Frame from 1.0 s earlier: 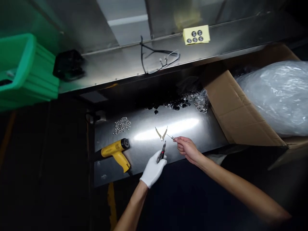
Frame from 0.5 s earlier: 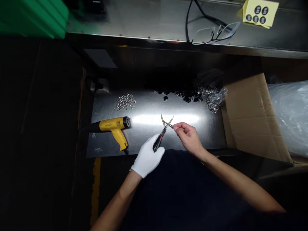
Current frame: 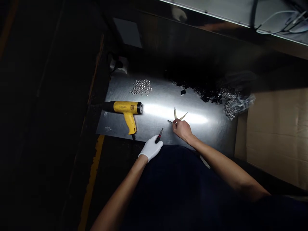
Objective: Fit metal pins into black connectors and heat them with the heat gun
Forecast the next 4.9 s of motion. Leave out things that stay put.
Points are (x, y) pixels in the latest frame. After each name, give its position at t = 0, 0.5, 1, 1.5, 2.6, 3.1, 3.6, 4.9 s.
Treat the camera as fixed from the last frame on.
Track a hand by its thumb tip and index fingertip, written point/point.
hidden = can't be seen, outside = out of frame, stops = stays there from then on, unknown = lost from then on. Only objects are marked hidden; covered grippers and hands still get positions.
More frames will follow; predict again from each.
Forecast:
red and black pliers: (159, 137) (165, 128) (168, 124) (168, 123) (163, 127) (148, 151) (152, 158) (159, 163)
cream-handled cutters: (179, 117) (179, 117) (179, 117) (179, 117) (177, 121) (181, 115) (176, 144) (188, 146)
thin metal hex key: (172, 123) (190, 123) (206, 123) (208, 122) (205, 134) stops
small metal pin: hidden (168, 120) hidden hidden (167, 115) (142, 130) (148, 134) (161, 138)
left hand: (161, 143)/(163, 141) (168, 133)/(166, 136) (171, 127)/(166, 131) (172, 127)/(167, 130) (166, 132)/(166, 128) (143, 153)/(161, 156) (147, 163)/(167, 164) (152, 163)/(176, 176)
right hand: (171, 124)/(173, 123) (187, 127)/(190, 123) (192, 131)/(193, 128) (192, 131)/(193, 128) (174, 122)/(172, 117) (183, 119)/(175, 114) (181, 154)/(166, 130) (192, 157)/(180, 157)

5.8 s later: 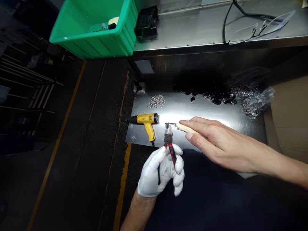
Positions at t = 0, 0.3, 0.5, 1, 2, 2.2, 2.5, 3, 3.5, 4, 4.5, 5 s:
red and black pliers: (169, 145) (170, 144) (170, 147) (168, 153) (168, 155) (167, 153) (166, 153) (166, 152) (167, 153) (171, 152) (171, 152) (170, 150)
cream-handled cutters: (183, 128) (185, 127) (186, 129) (186, 135) (189, 136) (188, 135) (188, 132) (187, 129) (189, 131) (190, 134) stops
small metal pin: (167, 124) (169, 124) (171, 127) (169, 132) (171, 131) (170, 128) (168, 127) (168, 127) (169, 128) stops
left hand: (164, 147)/(181, 153) (166, 146)/(181, 151) (166, 149)/(182, 155) (164, 153)/(181, 163) (165, 154)/(180, 169) (165, 153)/(173, 166) (162, 153)/(165, 167) (162, 150)/(167, 165) (163, 151)/(172, 165) (166, 152)/(182, 162) (166, 152)/(182, 157) (166, 152)/(182, 152)
right hand: (188, 136)/(181, 136) (191, 135)/(181, 130) (191, 137)/(179, 126) (191, 143)/(180, 134) (193, 144)/(184, 137) unknown

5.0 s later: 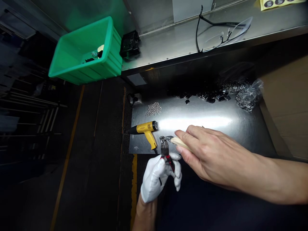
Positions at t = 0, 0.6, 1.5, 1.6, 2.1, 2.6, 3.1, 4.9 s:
red and black pliers: (166, 157) (166, 156) (167, 153) (167, 152) (166, 152) (168, 150) (168, 148) hidden
cream-handled cutters: (179, 142) (178, 140) (179, 138) (179, 136) (179, 135) (179, 136) (177, 137) (184, 133)
left hand: (162, 160)/(177, 158) (161, 160)/(177, 161) (162, 157)/(176, 155) (163, 155)/(176, 156) (161, 155)/(178, 155) (165, 153)/(176, 155) (168, 151)/(178, 151) unknown
right hand: (181, 149)/(178, 143) (181, 147)/(179, 143) (181, 145)/(178, 137) (182, 145)/(178, 138) (183, 142)/(175, 134) (182, 144)/(178, 137) (181, 143)/(177, 133) (177, 141)/(175, 135)

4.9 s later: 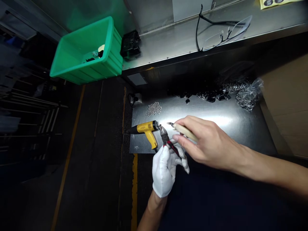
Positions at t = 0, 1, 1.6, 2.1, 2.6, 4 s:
cream-handled cutters: (184, 131) (177, 121) (180, 123) (178, 125) (179, 125) (208, 144)
right hand: (177, 139)/(175, 134) (166, 133)/(164, 126) (169, 133)/(165, 126) (169, 133)/(164, 127) (174, 129)/(166, 125) (205, 145)/(205, 141)

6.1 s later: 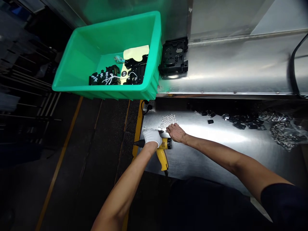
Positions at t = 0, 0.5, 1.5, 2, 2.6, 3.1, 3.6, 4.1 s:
red and black pliers: (160, 132) (160, 133) (150, 141) (157, 154) (169, 173) (189, 180) (199, 193) (215, 214)
cream-handled cutters: hidden hidden hidden hidden (200, 139) (185, 139) stops
black connector: (210, 122) (210, 122) (210, 122) (210, 122) (210, 122) (212, 121) (229, 177) (244, 214)
left hand: (160, 137)/(157, 133) (159, 138)/(155, 135) (152, 144)/(148, 141) unknown

